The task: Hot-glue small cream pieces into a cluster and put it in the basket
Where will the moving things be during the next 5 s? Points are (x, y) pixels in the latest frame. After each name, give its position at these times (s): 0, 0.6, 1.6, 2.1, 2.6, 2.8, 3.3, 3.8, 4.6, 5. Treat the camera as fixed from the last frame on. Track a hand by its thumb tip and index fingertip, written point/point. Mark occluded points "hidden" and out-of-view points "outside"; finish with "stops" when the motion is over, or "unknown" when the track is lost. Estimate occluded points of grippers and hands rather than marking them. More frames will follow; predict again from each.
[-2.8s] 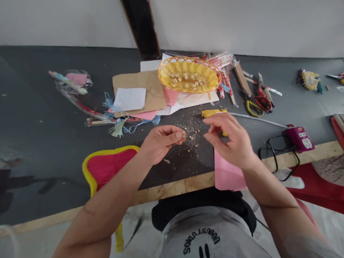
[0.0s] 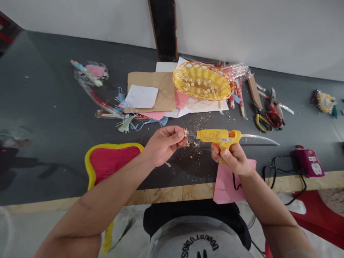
yellow hot glue gun: (221, 138) (221, 138) (221, 139) (220, 139) (219, 140) (231, 135) (249, 164) (239, 147) (238, 154) (238, 154)
small cream cluster: (186, 133) (186, 133) (186, 132) (186, 132) (185, 131) (185, 131) (186, 131) (180, 126) (180, 126) (185, 133)
pink paper sheet: (232, 182) (232, 182) (232, 182) (232, 182) (232, 182) (232, 182) (232, 182) (232, 172) (240, 168) (240, 168)
left hand: (186, 134)/(183, 136) (186, 134)/(183, 136) (187, 133)/(183, 135) (186, 133)/(183, 135) (187, 132)/(183, 134) (186, 132)/(182, 134) (187, 134)/(182, 136) (182, 128)/(176, 131) (183, 128)/(176, 132) (187, 134)/(182, 137)
right hand: (222, 151)/(217, 150) (222, 151)/(218, 150) (223, 150)/(216, 146) (223, 150)/(215, 145) (223, 151)/(214, 147) (236, 145)/(223, 143) (253, 166)/(241, 163) (238, 151)/(236, 148) (195, 142)/(199, 143) (200, 134)/(197, 139)

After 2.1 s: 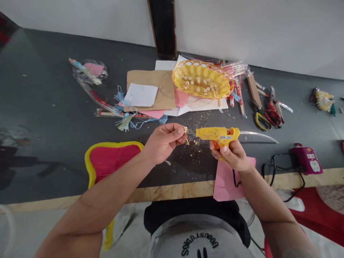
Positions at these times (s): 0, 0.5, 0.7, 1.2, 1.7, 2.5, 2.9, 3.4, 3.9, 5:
yellow hot glue gun: (220, 136) (218, 137) (229, 131) (246, 159) (237, 143) (236, 149) stops
small cream cluster: (185, 130) (185, 128) (185, 128) (186, 129) (180, 124) (180, 124) (185, 131) (191, 141) stops
pink paper sheet: (232, 180) (232, 180) (232, 180) (232, 180) (231, 169) (238, 163) stops
left hand: (186, 131)/(183, 133) (187, 130)/(182, 132) (186, 130)/(182, 132) (186, 132)/(182, 134) (182, 126)/(176, 129) (183, 126)/(176, 130) (186, 132)/(182, 135) (192, 143)/(189, 144) stops
right hand: (222, 148)/(215, 143) (223, 148)/(214, 145) (235, 142)/(222, 141) (252, 163)/(240, 160) (238, 148)/(235, 145) (195, 140)/(198, 142) (199, 132)/(197, 137) (194, 145)/(192, 144) (193, 146)/(193, 146) (197, 146)/(195, 149)

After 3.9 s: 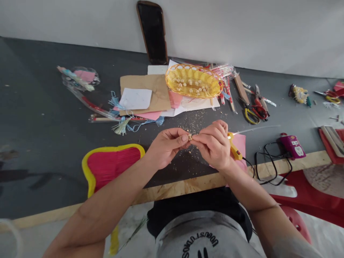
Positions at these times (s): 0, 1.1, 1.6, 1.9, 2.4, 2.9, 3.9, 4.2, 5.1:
small cream cluster: (190, 136) (190, 138) (193, 143) (194, 142) (195, 145) (194, 146) (195, 146) (195, 146) (195, 143)
left hand: (190, 137)/(188, 139) (192, 137)/(189, 140) (193, 141)/(190, 145) (196, 143)/(191, 143) (196, 144)/(191, 146) (197, 146)/(191, 149) (196, 146)/(191, 147) (196, 145)/(191, 145) (198, 148)/(192, 145)
right hand: (192, 140)/(191, 140) (195, 139)/(194, 142) (190, 147)/(190, 141) (192, 145)/(192, 139) (194, 148)/(191, 141) (194, 149)/(191, 143) (193, 151)/(193, 144) (193, 148)/(193, 143) (200, 143)/(196, 143)

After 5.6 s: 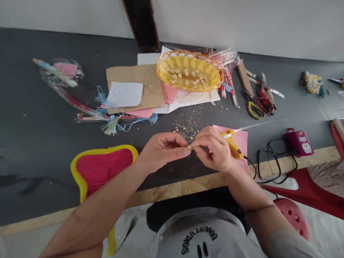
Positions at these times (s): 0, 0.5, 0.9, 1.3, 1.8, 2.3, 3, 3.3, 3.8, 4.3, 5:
small cream cluster: (190, 147) (190, 147) (190, 148) (190, 149) (190, 149) (190, 148) (191, 149) (189, 148) (189, 147) (188, 145) (184, 136)
left hand: (193, 154)/(185, 149) (192, 151)/(185, 150) (193, 153)/(185, 151) (194, 155)/(186, 151) (193, 154)/(184, 152) (194, 155)/(185, 151) (191, 154)/(187, 152) (192, 153)/(187, 151) (190, 149)/(186, 149) (190, 146)/(186, 146) (187, 139)/(183, 140)
right hand: (195, 145)/(192, 148) (204, 140)/(202, 145) (195, 146)/(191, 150) (197, 142)/(195, 146) (194, 147)/(190, 150) (196, 145)/(193, 149) (195, 144)/(193, 150) (202, 138)/(201, 146) (189, 152)/(187, 144) (200, 151)/(200, 135) (230, 146)/(231, 145)

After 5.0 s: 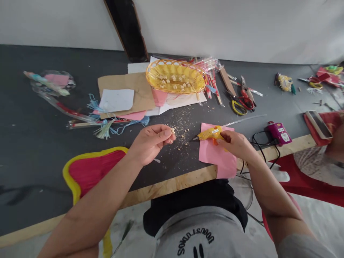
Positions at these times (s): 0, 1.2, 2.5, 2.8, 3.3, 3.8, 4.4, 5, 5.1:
yellow hot glue gun: (214, 134) (205, 121) (199, 123) (198, 122) (199, 122) (198, 121) (198, 117) (215, 128) (213, 126)
small cream cluster: (173, 131) (166, 128) (167, 129) (167, 129) (167, 129) (166, 128) (165, 127) (161, 123) (159, 121)
left hand: (174, 132)/(173, 135) (165, 128)/(165, 133) (165, 130)/(168, 131) (165, 130)/(168, 132) (166, 130)/(168, 132) (165, 129)/(167, 131) (164, 127)/(166, 130) (162, 125)/(162, 128) (160, 123)/(159, 126)
right hand: (218, 141)/(220, 140) (211, 134)/(201, 136) (207, 138)/(202, 141) (206, 138)/(203, 142) (206, 139)/(204, 142) (206, 138)/(205, 143) (210, 133)/(202, 137) (218, 136)/(218, 130) (216, 134)/(219, 125)

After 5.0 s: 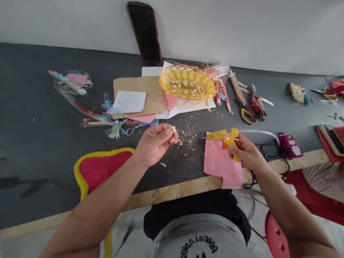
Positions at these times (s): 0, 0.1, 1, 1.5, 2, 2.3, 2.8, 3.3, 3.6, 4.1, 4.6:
yellow hot glue gun: (225, 138) (223, 135) (216, 131) stops
small cream cluster: (173, 129) (171, 128) (158, 119) (166, 126) (182, 141) (183, 143) stops
left hand: (174, 131)/(173, 134) (172, 130)/(171, 132) (160, 118)/(157, 126) (167, 130)/(167, 133) (183, 144)/(182, 143) (184, 145)/(183, 146) (183, 144)/(183, 144) (184, 145)/(183, 144) (184, 143)/(182, 143) (184, 143)/(184, 146) (184, 141)/(184, 141)
right hand: (227, 145)/(226, 138) (225, 142)/(227, 133) (185, 137)/(177, 137) (184, 130)/(181, 134) (187, 143)/(184, 145) (187, 144)/(183, 145) (188, 143)/(186, 144) (188, 142)/(186, 146) (187, 145)/(187, 139) (184, 147)/(179, 141) (185, 144)/(181, 139)

